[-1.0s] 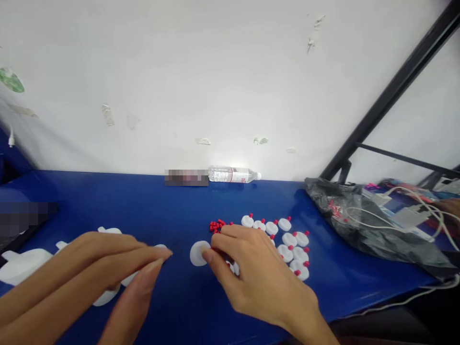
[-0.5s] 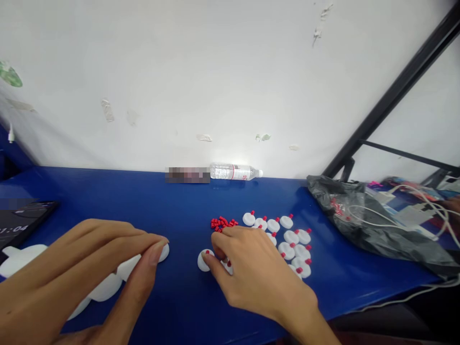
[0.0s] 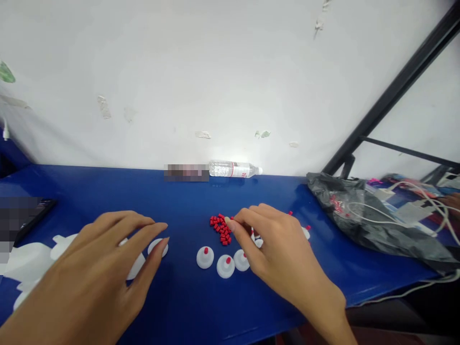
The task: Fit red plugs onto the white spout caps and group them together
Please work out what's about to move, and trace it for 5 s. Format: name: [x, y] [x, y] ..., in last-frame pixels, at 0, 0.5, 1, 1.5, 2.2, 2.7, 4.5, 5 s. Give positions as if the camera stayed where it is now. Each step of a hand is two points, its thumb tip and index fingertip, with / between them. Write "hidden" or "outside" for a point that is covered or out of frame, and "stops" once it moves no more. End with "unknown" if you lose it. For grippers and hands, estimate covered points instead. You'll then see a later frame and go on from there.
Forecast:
white spout cap: [157, 248] [157, 248] [183, 265] [186, 254] [203, 251] [202, 250] [241, 206] hidden
white spout cap: hidden hidden hidden hidden hidden hidden [121, 263] [165, 265]
small red plug: hidden hidden hidden [224, 227] [217, 238] [220, 239] hidden hidden
right hand: [232, 221]/[241, 243] [232, 236]/[233, 249] [235, 240]/[228, 250] [230, 228]/[223, 229] [208, 241]/[206, 242] [208, 242]/[213, 246] [240, 187]/[239, 195] [231, 213]/[230, 215]

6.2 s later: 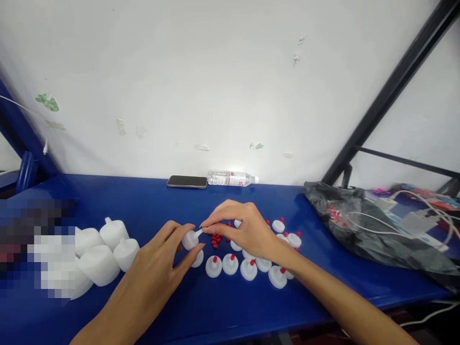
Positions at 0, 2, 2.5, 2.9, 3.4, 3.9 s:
white spout cap: [190, 240] [227, 219] [227, 218] [226, 215] [229, 221] [230, 223]
white spout cap: hidden hidden hidden hidden [177, 253] [182, 243]
right hand: [202, 230]/[197, 232] [223, 209]/[237, 222] [225, 212]/[233, 211] [224, 210]/[225, 210] [234, 216]/[229, 217] [238, 227]/[234, 234]

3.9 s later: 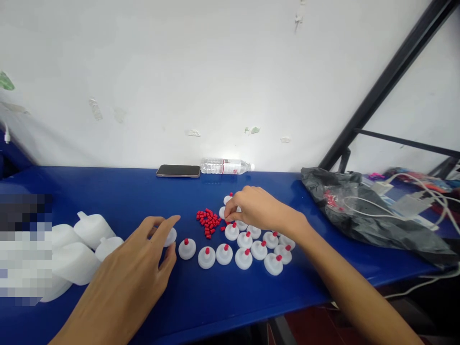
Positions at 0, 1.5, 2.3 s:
white spout cap: [169, 237] [183, 230] [183, 235]
left hand: [167, 235]/[177, 216] [184, 234]/[188, 216] [187, 240]/[189, 216]
right hand: [232, 216]/[227, 223] [194, 225]/[192, 214] [197, 217]/[210, 243]

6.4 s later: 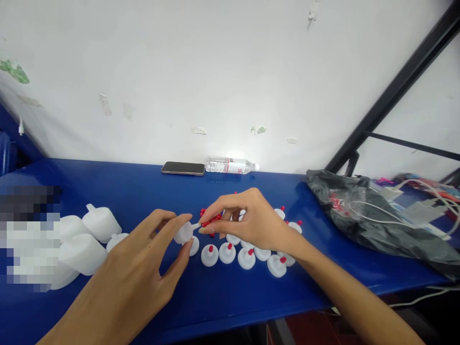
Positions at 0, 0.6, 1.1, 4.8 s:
white spout cap: [183, 233] [183, 237] [192, 244] [226, 205]
left hand: [188, 235]/[191, 215] [180, 240]/[189, 221] [194, 251]/[200, 221] [115, 230]/[124, 228]
right hand: [197, 234]/[198, 230] [191, 243]/[199, 240] [202, 227]/[207, 239] [221, 206]/[248, 216]

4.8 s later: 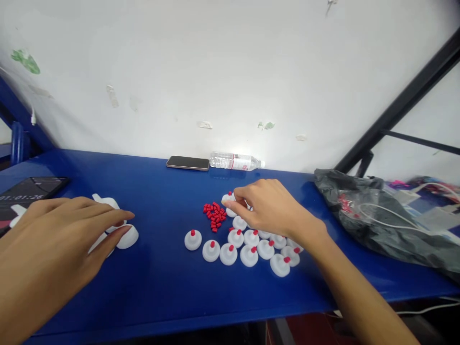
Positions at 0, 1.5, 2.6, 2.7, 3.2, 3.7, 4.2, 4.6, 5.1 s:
white spout cap: [127, 236] [149, 232] [171, 227] [173, 225] [185, 223] [185, 226] [190, 228] [189, 232] [193, 235]
small red plug: hidden hidden hidden hidden [220, 208] [205, 222] [207, 218] [208, 223] [209, 227]
left hand: [119, 220]/[128, 219] [134, 219]/[158, 214] [167, 228]/[179, 210] [170, 225]/[180, 210] [192, 227]/[194, 203] [184, 231]/[190, 211] [191, 233]/[198, 207] [187, 235]/[198, 214] [194, 237]/[201, 218]
right hand: [224, 202]/[252, 213] [234, 223]/[229, 229] [227, 226]/[224, 228] [227, 227]/[223, 227] [224, 208]/[221, 213] [200, 228]/[203, 227] [201, 219]/[202, 222] [203, 221]/[213, 242] [216, 220]/[214, 242]

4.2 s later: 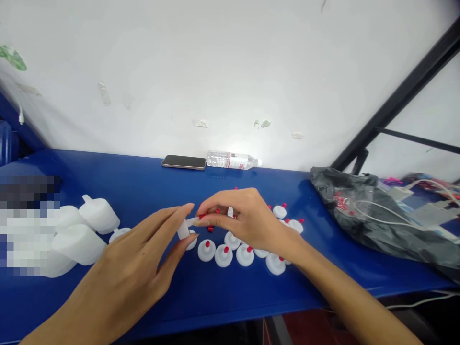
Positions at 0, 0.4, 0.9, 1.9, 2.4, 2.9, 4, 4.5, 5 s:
white spout cap: [183, 228] [182, 233] [186, 236] [163, 221] [175, 226] [174, 228] [174, 228] hidden hidden
white spout cap: [120, 235] [120, 235] [120, 235] [120, 235] [120, 235] [120, 235] [145, 226] [170, 230] [171, 235]
small red plug: [201, 218] [202, 223] [203, 227] [179, 214] [174, 221] [173, 221] [173, 221] hidden hidden
small red plug: hidden hidden hidden hidden hidden hidden hidden [211, 218] [200, 222]
left hand: [184, 233]/[192, 207] [180, 235]/[191, 213] [188, 238]/[194, 218] [172, 218]/[173, 211] [179, 221]/[178, 219] [123, 231]/[130, 214] [143, 227]/[152, 213] [178, 237]/[189, 212] [185, 241]/[185, 218]
right hand: [195, 219]/[196, 222] [196, 221]/[207, 242] [211, 220]/[209, 242] [206, 199]/[214, 210] [214, 221]/[215, 225] [213, 227]/[214, 232] [222, 229]/[217, 237] [216, 219]/[211, 225] [188, 231]/[195, 225]

